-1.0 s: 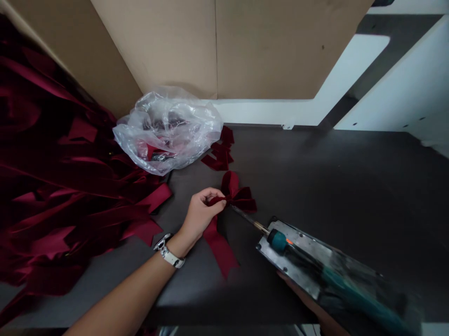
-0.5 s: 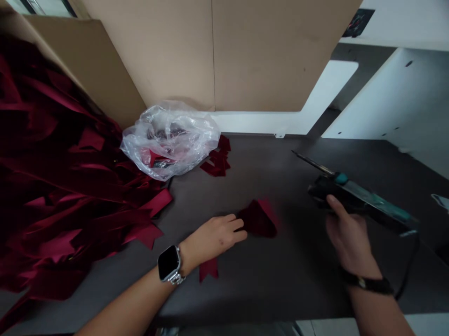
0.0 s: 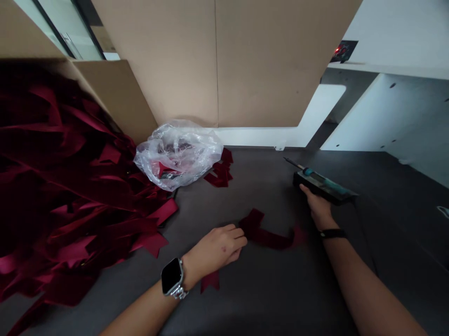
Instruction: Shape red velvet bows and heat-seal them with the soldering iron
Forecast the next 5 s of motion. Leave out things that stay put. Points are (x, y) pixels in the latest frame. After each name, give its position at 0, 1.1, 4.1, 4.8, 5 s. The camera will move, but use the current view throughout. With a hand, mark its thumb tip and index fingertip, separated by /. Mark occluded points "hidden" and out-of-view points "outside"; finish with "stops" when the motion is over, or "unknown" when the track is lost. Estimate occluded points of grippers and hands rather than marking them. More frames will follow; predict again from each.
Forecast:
red velvet bow: hidden hidden (52, 269) (192, 220) (226, 249)
left hand: (239, 249)/(240, 253) (231, 248)/(238, 252) (16, 268)/(29, 252) (193, 197)/(193, 196) (230, 225)/(229, 229)
right hand: (299, 183)/(309, 181) (246, 246)/(243, 233) (229, 268)/(223, 267) (241, 241)/(267, 218) (246, 250)/(238, 244)

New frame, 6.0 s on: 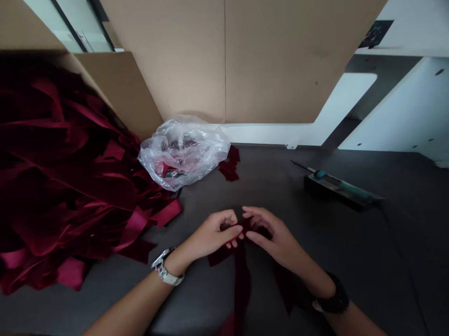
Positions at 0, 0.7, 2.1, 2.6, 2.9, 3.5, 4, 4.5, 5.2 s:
short red velvet strip: (234, 221) (221, 204) (237, 225) (239, 224) (239, 223) (253, 241) (248, 217) (246, 216) (269, 205)
left hand: (246, 226)/(236, 232) (221, 201)/(216, 206) (242, 229)/(237, 228) (239, 226)/(235, 225) (238, 225)/(231, 224) (246, 242)/(243, 238) (244, 230)/(241, 240) (248, 231)/(242, 240) (234, 243)/(246, 232)
right hand: (247, 232)/(242, 211) (246, 218)/(248, 216) (242, 225)/(243, 226) (243, 227)/(245, 224) (242, 225)/(246, 223) (238, 245)/(241, 247) (244, 218)/(251, 227) (244, 220)/(246, 221) (261, 209)/(266, 213)

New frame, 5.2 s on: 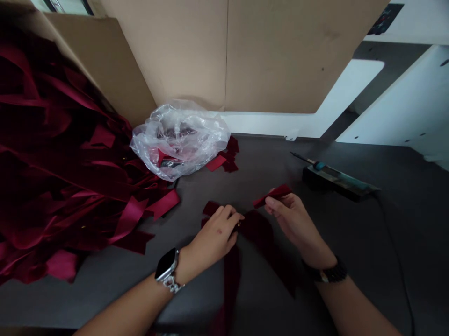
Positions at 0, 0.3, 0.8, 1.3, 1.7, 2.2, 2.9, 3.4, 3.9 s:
red velvet bow: (239, 224) (236, 220) (244, 205) (245, 208) stops
short red velvet strip: (272, 195) (248, 206) (259, 199) (256, 209) (256, 210) (251, 206) stops
left hand: (234, 232)/(246, 222) (233, 227)/(232, 229) (244, 214)/(245, 210) (248, 225)/(240, 214) (242, 213)/(239, 215) (238, 210)/(236, 215) (236, 206)/(233, 212) (241, 209)/(237, 209) (241, 209)/(234, 210)
right hand: (264, 199)/(268, 203) (243, 209)/(241, 204) (251, 202)/(249, 196) (250, 211)/(249, 202) (247, 211)/(248, 203) (247, 210)/(249, 205) (248, 210)/(253, 210) (251, 212)/(258, 212) (249, 213)/(256, 214)

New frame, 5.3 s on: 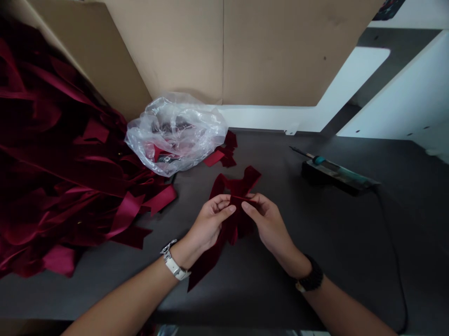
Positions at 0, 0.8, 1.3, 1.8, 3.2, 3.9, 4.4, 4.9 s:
red velvet bow: (238, 203) (242, 205) (242, 204) (241, 218) (232, 223) (239, 217) (237, 212) (233, 212)
short red velvet strip: (240, 200) (242, 206) (242, 206) (242, 227) (236, 218) (239, 211) (237, 209) (236, 209)
left hand: (239, 209)/(233, 199) (241, 214)/(240, 204) (239, 210)/(242, 203) (235, 227)/(242, 220) (222, 205)/(222, 216) (243, 216)/(238, 213) (239, 212)/(235, 208) (237, 207)/(234, 202)
right hand: (242, 203)/(244, 206) (248, 207)/(250, 206) (246, 207)/(247, 207) (245, 229)/(242, 213) (237, 221)/(239, 224) (243, 210)/(236, 215) (240, 214)/(240, 206) (239, 217)/(239, 219)

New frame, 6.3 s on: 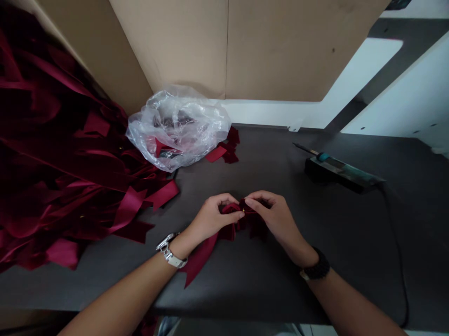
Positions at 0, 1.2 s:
right hand: (246, 199)/(244, 203) (243, 208)/(240, 210)

